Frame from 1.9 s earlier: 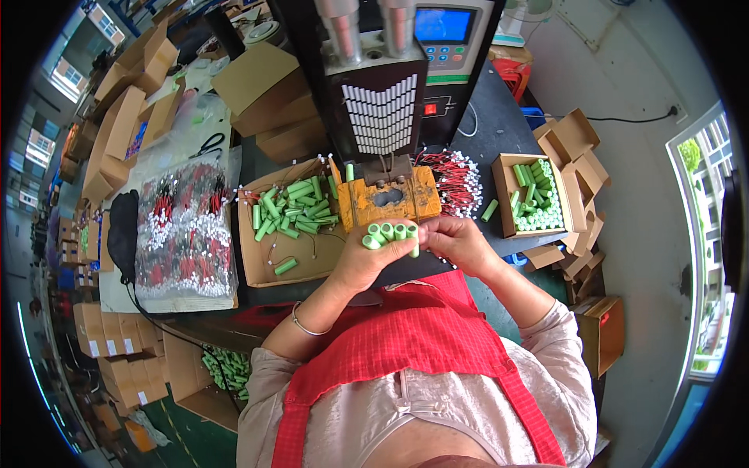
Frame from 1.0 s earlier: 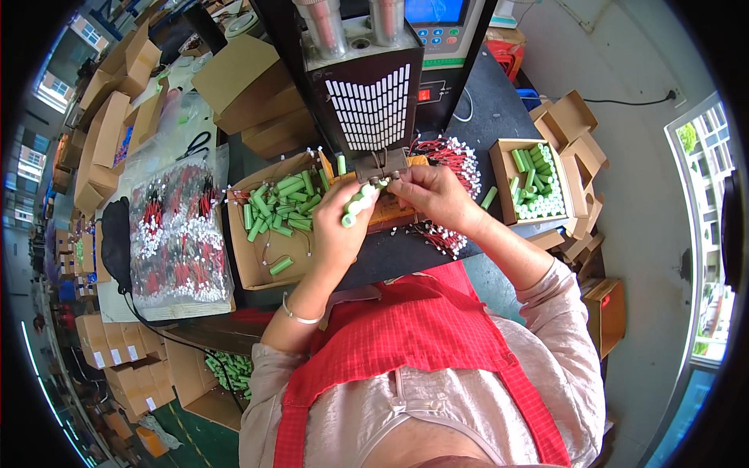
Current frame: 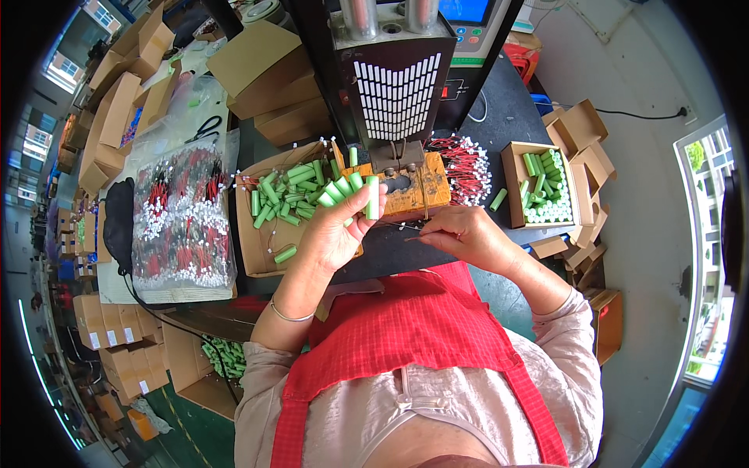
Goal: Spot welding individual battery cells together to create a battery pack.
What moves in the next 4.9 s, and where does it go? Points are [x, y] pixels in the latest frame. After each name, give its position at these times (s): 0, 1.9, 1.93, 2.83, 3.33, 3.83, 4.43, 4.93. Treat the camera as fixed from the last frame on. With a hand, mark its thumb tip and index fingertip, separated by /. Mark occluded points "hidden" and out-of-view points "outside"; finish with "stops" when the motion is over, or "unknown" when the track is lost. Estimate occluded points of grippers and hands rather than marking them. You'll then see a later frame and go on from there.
bunch of green battery cells: hidden [350, 205] [355, 203] [385, 188] [384, 188] [381, 188] [379, 186] [279, 202]
red and black connector wire: hidden [501, 154] [496, 162] [415, 189] [416, 195] [411, 186] [404, 178] hidden
right hand: [428, 244]/[426, 235] [508, 170]/[511, 170] [502, 178]/[504, 178] [421, 195]/[422, 193] [426, 196]/[426, 192] [416, 190]/[415, 194] [409, 178]/[408, 190] [476, 197]/[479, 193]

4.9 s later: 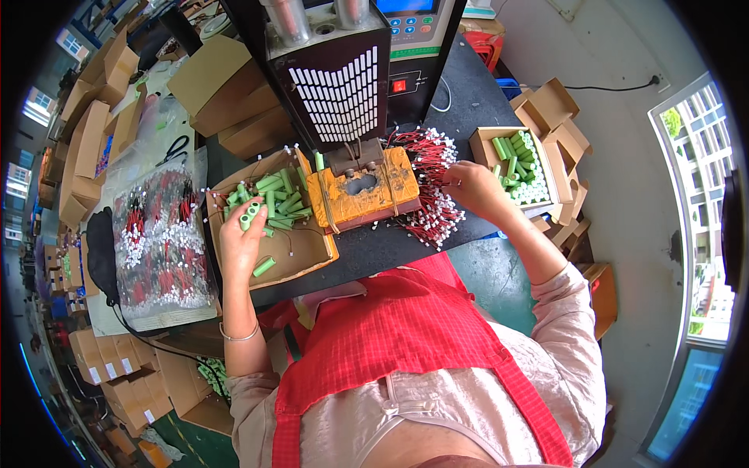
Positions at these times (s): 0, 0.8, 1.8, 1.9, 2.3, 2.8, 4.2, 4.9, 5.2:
bunch of green battery cells: [250, 215] [342, 202] [355, 188] [354, 187] [345, 190] [347, 187] [328, 196] [354, 186] [352, 187]
red and black connector wire: hidden [461, 189] [380, 186] [378, 184] [389, 194] [373, 183] hidden hidden hidden
red and black connector wire: hidden hidden hidden hidden hidden hidden [458, 189] [402, 188] [399, 192]
left hand: [264, 209]/[261, 202] [367, 204]/[362, 181] [368, 190]/[357, 178] [367, 189]/[359, 178] [361, 193]/[354, 185] [360, 192]/[357, 176] [345, 198]/[338, 181] [369, 187]/[357, 180] [369, 186]/[357, 179]
right hand: [447, 186]/[450, 182] [468, 193]/[466, 192] [385, 188]/[389, 191] [384, 187]/[387, 187] [395, 199]/[392, 192] [380, 186]/[378, 192] [462, 194]/[469, 191] [419, 199]/[424, 196] [417, 202]/[421, 197]

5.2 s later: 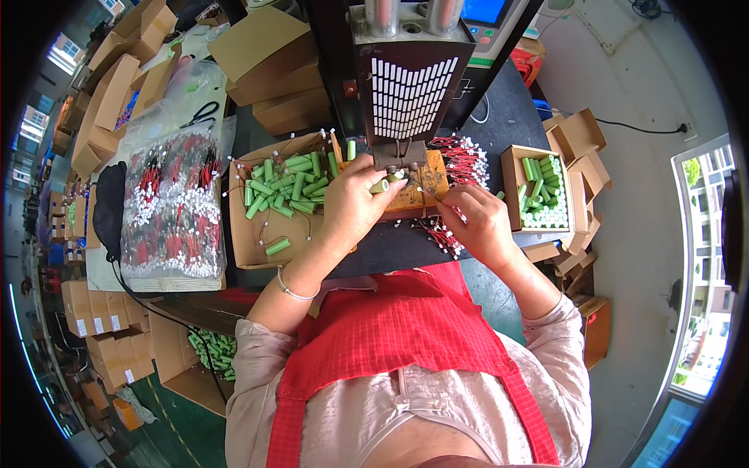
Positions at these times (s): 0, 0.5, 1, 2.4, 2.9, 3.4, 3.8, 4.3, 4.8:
bunch of green battery cells: [385, 183] [371, 186] [382, 178] [402, 193] [396, 181] [394, 174] [392, 194] [396, 176] [390, 175]
red and black connector wire: [431, 195] [426, 193] [409, 183] hidden hidden hidden hidden hidden hidden
red and black connector wire: hidden hidden hidden [487, 211] [425, 187] [415, 179] [415, 208] [410, 176] [402, 173]
left hand: [402, 184]/[391, 175] [388, 197]/[385, 184] [395, 183]/[393, 167] [417, 204]/[417, 183] [403, 191]/[397, 175] [399, 184]/[397, 167] [398, 202]/[395, 188] [394, 186]/[391, 170] [387, 186]/[384, 174]
right hand: [446, 209]/[451, 204] [433, 205]/[431, 206] [415, 189]/[416, 192] [490, 218]/[492, 215] [429, 190]/[427, 196] [420, 179]/[419, 188] [429, 214]/[424, 209] [414, 176]/[413, 186] [405, 178]/[403, 190]

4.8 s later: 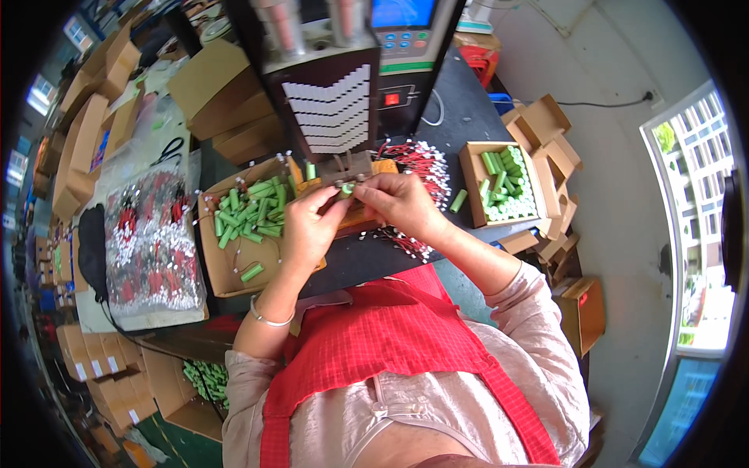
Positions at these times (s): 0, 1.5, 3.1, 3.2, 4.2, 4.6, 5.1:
bunch of green battery cells: hidden [462, 239] [419, 289] [416, 283] [397, 280] [396, 288] [386, 274]
left hand: [345, 201]/[340, 189] [466, 213]/[476, 220] [428, 303]/[442, 283] [425, 293]/[437, 274] [401, 290]/[416, 268] [409, 294]/[414, 280] [402, 276]/[405, 270]
right hand: [360, 191]/[361, 203] [481, 215]/[482, 204] [479, 167]/[478, 153] [476, 175]/[474, 160] [390, 296]/[394, 255] [448, 203]/[444, 197] [447, 173]/[450, 171]

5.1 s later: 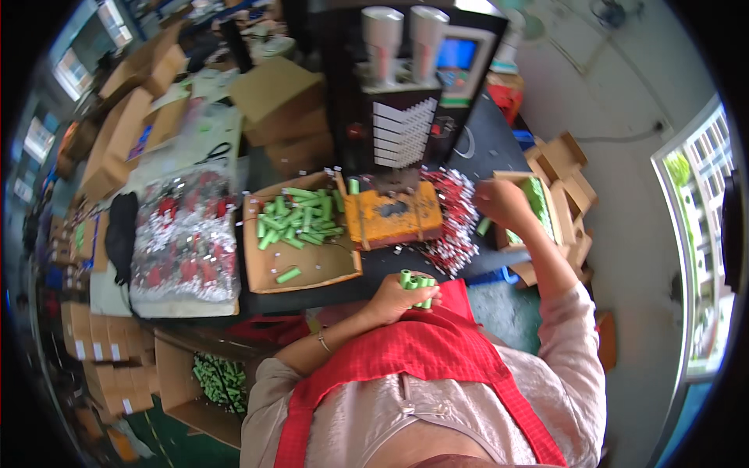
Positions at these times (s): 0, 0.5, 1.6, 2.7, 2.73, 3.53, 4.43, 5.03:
bunch of green battery cells: [417, 287] [384, 226] [381, 211] [370, 222] [373, 221] [368, 216] [367, 223] [383, 227]
red and black connector wire: hidden [435, 261] [403, 203] [421, 221] [421, 224] [401, 204] hidden hidden
red and black connector wire: hidden hidden hidden hidden hidden hidden [473, 229] [421, 228]
left hand: [432, 288]/[434, 284] [404, 227]/[401, 214] [389, 214]/[388, 197] [390, 226]/[385, 212] [393, 225]/[385, 211] [379, 214]/[372, 201] [387, 224]/[384, 210] [406, 229]/[398, 219]
right hand: [476, 200]/[478, 198] [445, 265]/[443, 266] [408, 207]/[407, 214] [427, 226]/[430, 218] [425, 224]/[428, 216] [416, 215]/[421, 195] [474, 232]/[473, 233] [430, 227]/[425, 236]

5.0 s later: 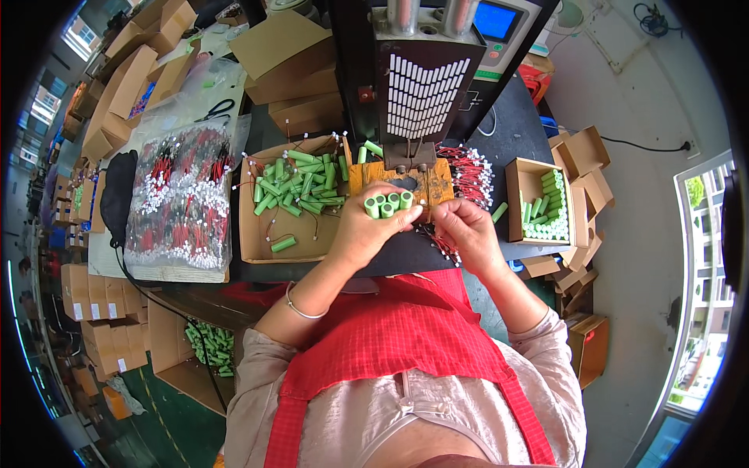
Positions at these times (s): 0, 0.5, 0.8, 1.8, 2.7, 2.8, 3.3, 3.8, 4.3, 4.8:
bunch of green battery cells: [389, 205] [393, 185] [388, 187] [390, 184] [310, 188] [323, 192] [379, 198] [391, 196] [393, 185] [368, 192]
red and black connector wire: [431, 209] [419, 179] [422, 192] [416, 177] hidden hidden hidden hidden hidden hidden
red and black connector wire: hidden hidden hidden hidden hidden hidden [464, 216] [432, 202] [417, 185] [413, 227]
left hand: [414, 210]/[406, 197] [404, 188]/[398, 175] [399, 191]/[393, 178] [402, 188]/[400, 170] [317, 181]/[324, 171] [328, 181]/[338, 174] [404, 205]/[403, 184] [413, 203]/[407, 186] [407, 188]/[403, 176] [385, 200]/[387, 188]
right hand: [440, 211]/[434, 218] [424, 179]/[421, 191] [432, 199]/[426, 199] [422, 180]/[423, 188] [472, 204]/[473, 204] [474, 204]/[476, 204] [473, 218]/[473, 219] [434, 208]/[432, 213] [423, 187]/[422, 197] [430, 228]/[427, 228]

